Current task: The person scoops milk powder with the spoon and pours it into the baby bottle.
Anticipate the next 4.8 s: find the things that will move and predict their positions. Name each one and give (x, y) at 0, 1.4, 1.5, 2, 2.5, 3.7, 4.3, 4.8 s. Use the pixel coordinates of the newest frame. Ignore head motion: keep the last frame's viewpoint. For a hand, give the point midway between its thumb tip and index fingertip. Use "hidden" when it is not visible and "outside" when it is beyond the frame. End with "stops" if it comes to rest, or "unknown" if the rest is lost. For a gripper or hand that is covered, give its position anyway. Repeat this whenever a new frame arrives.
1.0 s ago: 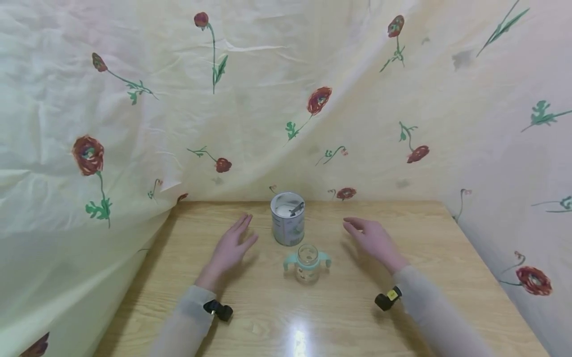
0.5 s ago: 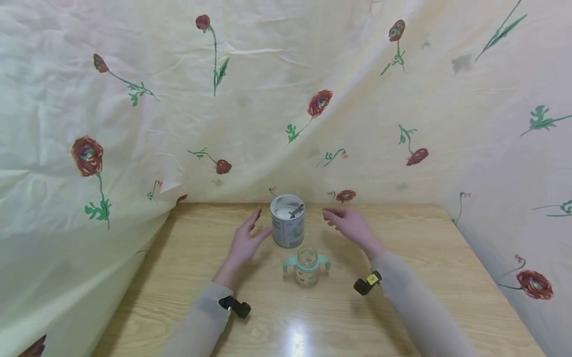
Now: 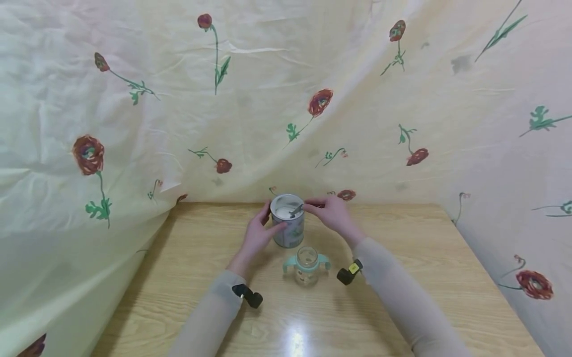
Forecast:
right hand: (313, 205) (302, 205) (300, 205) (298, 208) (298, 210) (320, 203) (321, 207) (327, 202)

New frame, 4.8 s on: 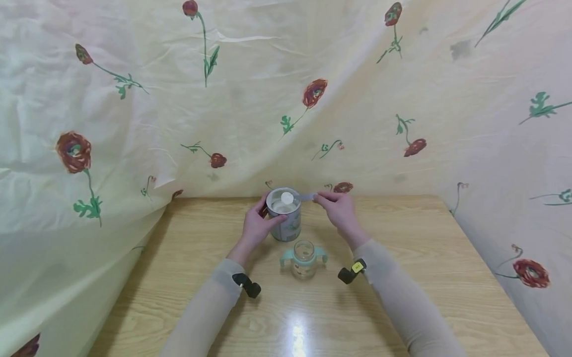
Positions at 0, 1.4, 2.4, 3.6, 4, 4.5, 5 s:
small metal measuring spoon: (300, 197) (300, 196) (303, 199) (313, 208) (318, 223) (318, 235) (318, 239)
left hand: (287, 203) (286, 202) (287, 203) (278, 211) (284, 230) (304, 246) (307, 250)
right hand: (323, 196) (323, 194) (326, 202) (339, 212) (343, 227) (344, 234) (344, 235)

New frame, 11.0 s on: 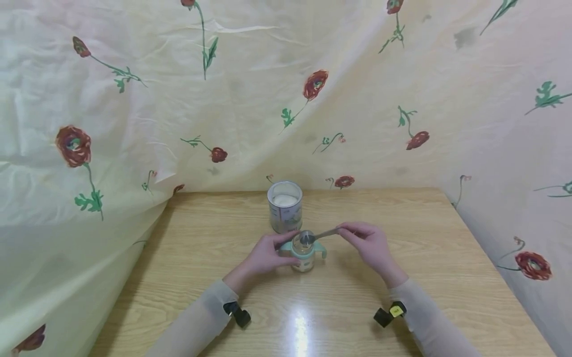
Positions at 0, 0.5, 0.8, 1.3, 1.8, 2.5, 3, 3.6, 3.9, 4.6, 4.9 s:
small metal measuring spoon: (320, 235) (325, 221) (324, 206) (314, 193) (302, 189) (291, 193) (289, 195) (285, 200) (286, 201) (292, 200) (295, 197)
left hand: (310, 246) (296, 233) (279, 215) (282, 205) (285, 200) stops
right hand: (349, 229) (355, 217) (353, 204) (340, 191) (322, 186) (304, 192) (301, 194) (295, 200) (297, 197) (312, 191) (317, 191)

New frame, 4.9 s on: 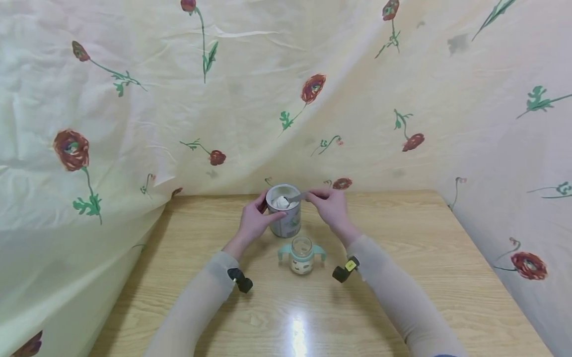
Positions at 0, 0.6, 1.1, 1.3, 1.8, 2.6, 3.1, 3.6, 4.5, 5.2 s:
small metal measuring spoon: (294, 199) (300, 191) (301, 192) (301, 193) (301, 192) (302, 192) (302, 192) (300, 195) (300, 199) (310, 201)
left hand: (286, 200) (286, 200) (286, 200) (286, 200) (286, 200) (285, 200) (286, 200) (286, 200) (285, 200) (278, 208)
right hand: (316, 193) (323, 190) (324, 190) (324, 191) (326, 192) (326, 190) (326, 190) (324, 194) (324, 199) (335, 203)

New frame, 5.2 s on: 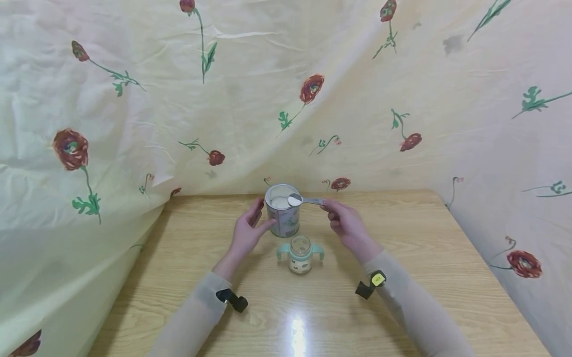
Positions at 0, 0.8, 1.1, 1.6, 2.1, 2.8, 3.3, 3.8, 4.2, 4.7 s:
small metal measuring spoon: (308, 200) (315, 217) (316, 221) (314, 228) (314, 233) stops
left hand: (276, 208) (279, 223) (286, 229) (300, 240) (304, 246) stops
right hand: (333, 202) (339, 220) (340, 222) (338, 225) (340, 229) stops

